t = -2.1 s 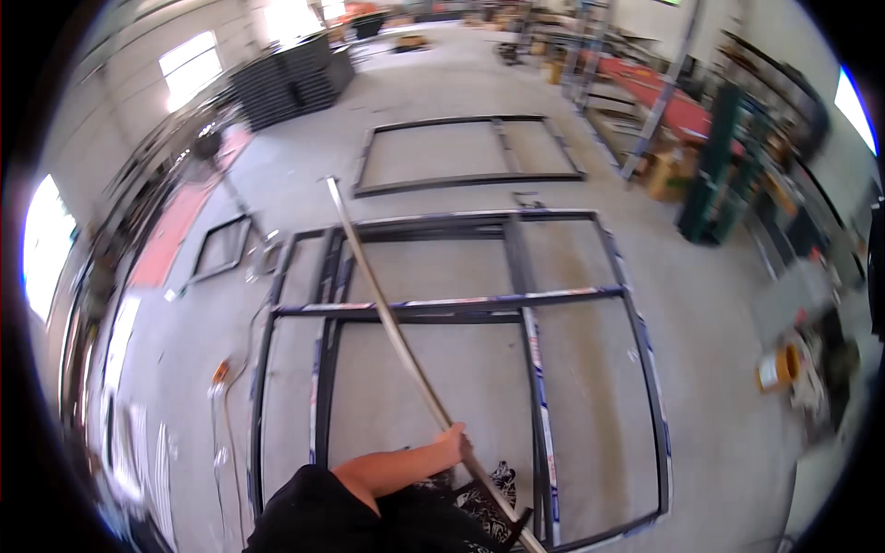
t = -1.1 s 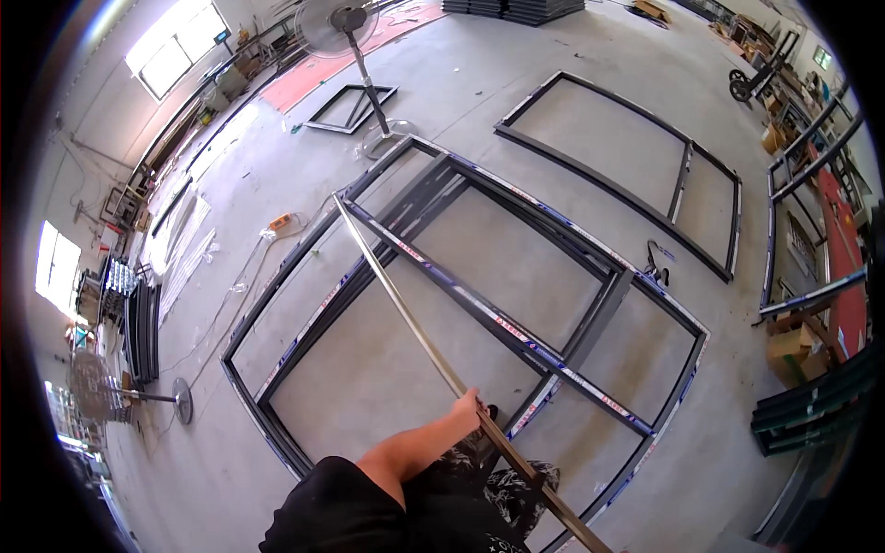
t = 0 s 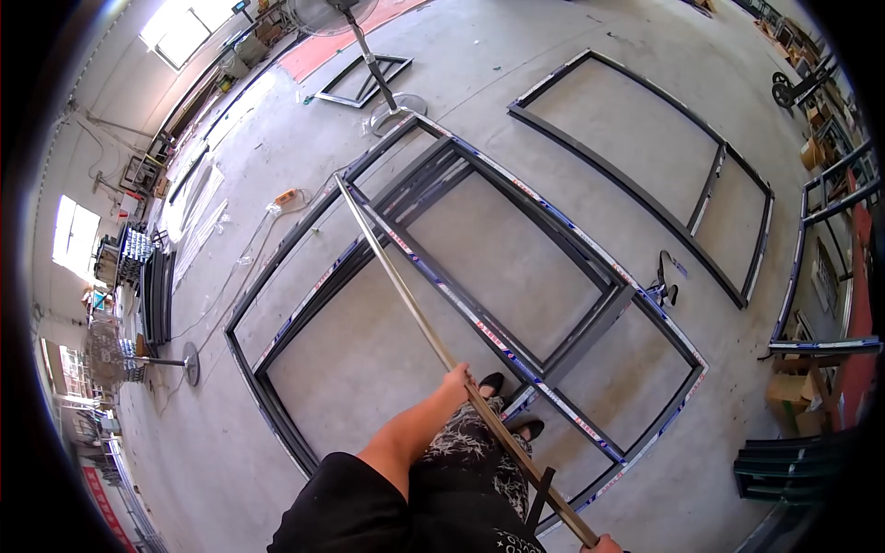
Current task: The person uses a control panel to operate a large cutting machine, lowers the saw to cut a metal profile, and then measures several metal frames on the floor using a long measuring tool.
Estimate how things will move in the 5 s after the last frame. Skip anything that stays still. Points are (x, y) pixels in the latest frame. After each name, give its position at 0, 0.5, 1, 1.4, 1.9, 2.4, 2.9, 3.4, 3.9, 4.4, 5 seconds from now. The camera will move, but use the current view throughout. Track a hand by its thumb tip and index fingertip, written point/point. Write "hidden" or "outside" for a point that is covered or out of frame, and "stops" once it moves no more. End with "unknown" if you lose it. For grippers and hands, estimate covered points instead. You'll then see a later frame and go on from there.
long metal digital caliper: (436, 344) (442, 349) (452, 345) (454, 346) (450, 348) (448, 349) (478, 382) (501, 426) (512, 421) (507, 413) (505, 408)
left hand: (467, 364)/(465, 372) (478, 374)/(478, 381) (490, 372)/(491, 379) (488, 372)/(489, 379) (484, 373)/(486, 379) (480, 370)/(484, 377) (531, 422)/(530, 430) (570, 456)/(566, 459) (571, 440)/(569, 444) (569, 431)/(568, 436) (561, 423)/(561, 428)
right hand: (592, 543)/(597, 546) (607, 547)/(613, 549) (623, 546)/(630, 547) (617, 546)/(626, 547) (618, 544)/(626, 544) (602, 539)/(611, 539) (595, 509)/(602, 507) (586, 487)/(592, 482) (621, 490)/(624, 483) (606, 486)/(611, 479) (619, 493)/(623, 485)

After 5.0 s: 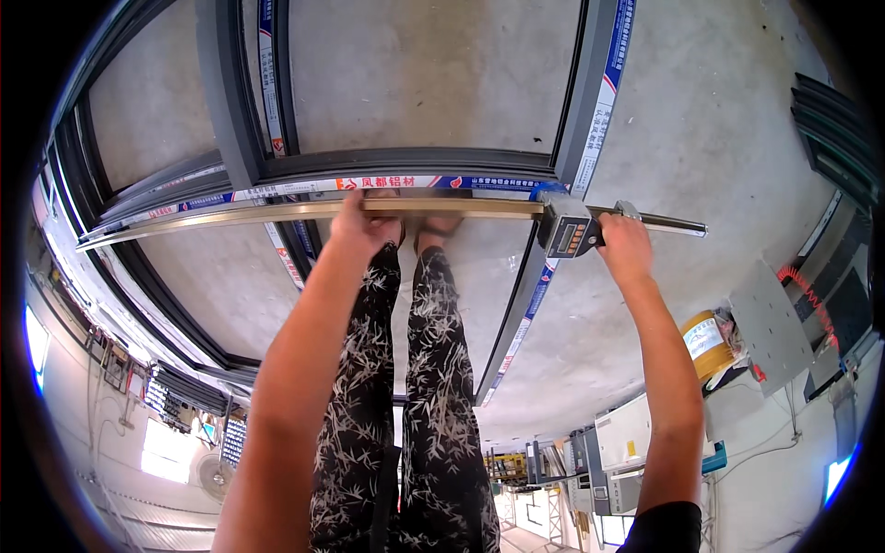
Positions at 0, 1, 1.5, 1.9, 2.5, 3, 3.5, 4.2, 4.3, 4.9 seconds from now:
long metal digital caliper: (311, 210) (347, 204) (332, 201) (327, 200) (322, 198) (218, 80) stops
left hand: (359, 191)/(375, 193) (379, 375)/(331, 338) (380, 351)/(336, 334) (381, 350)/(339, 334) (381, 349)/(340, 334) (388, 347)/(346, 334) (398, 331)/(352, 321) (336, 435)/(332, 409) (295, 440)/(302, 417) (236, 404)/(253, 385)
right hand: (603, 246)/(605, 228) (608, 268)/(624, 238) (598, 274)/(611, 251) (607, 238)/(620, 221) (599, 234)/(610, 212) (442, 445)/(456, 394) (422, 422)/(441, 382) (494, 325)/(510, 315) (525, 305)/(543, 293) (212, 241)/(231, 220)

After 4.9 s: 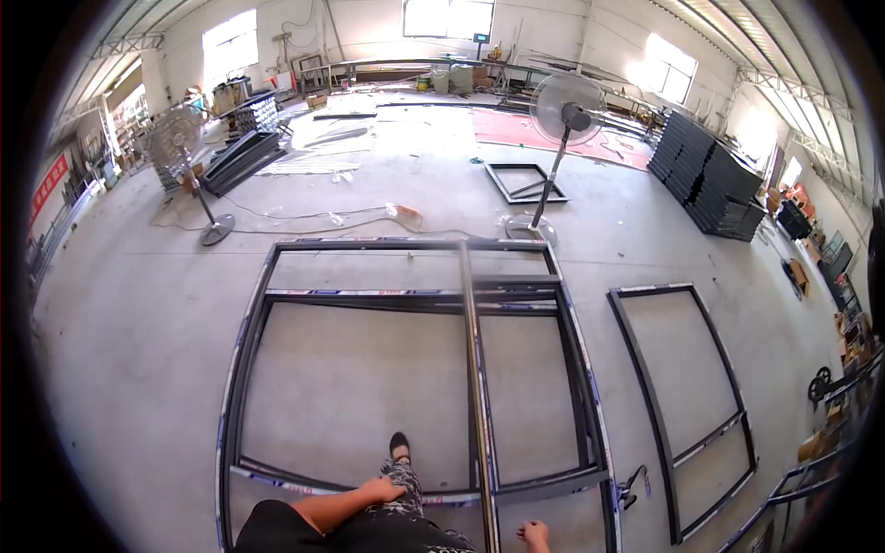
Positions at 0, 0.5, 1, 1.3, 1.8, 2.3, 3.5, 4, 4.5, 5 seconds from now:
left hand: (405, 487)/(385, 481) (369, 430)/(363, 438) (347, 380)/(342, 388) (346, 312)/(347, 323) (344, 266)/(346, 272) (364, 213)/(367, 219) (383, 148)/(381, 151) (405, 121)/(404, 124) (405, 112)/(406, 115) (420, 101)/(420, 102)
right hand: (523, 523)/(523, 526) (503, 467)/(504, 469) (490, 359)/(495, 365) (441, 224)/(443, 229) (436, 237)/(437, 241) (448, 252)/(452, 259) (462, 163)/(462, 165) (460, 127)/(461, 130) (455, 117)/(457, 119) (464, 114)/(465, 116)

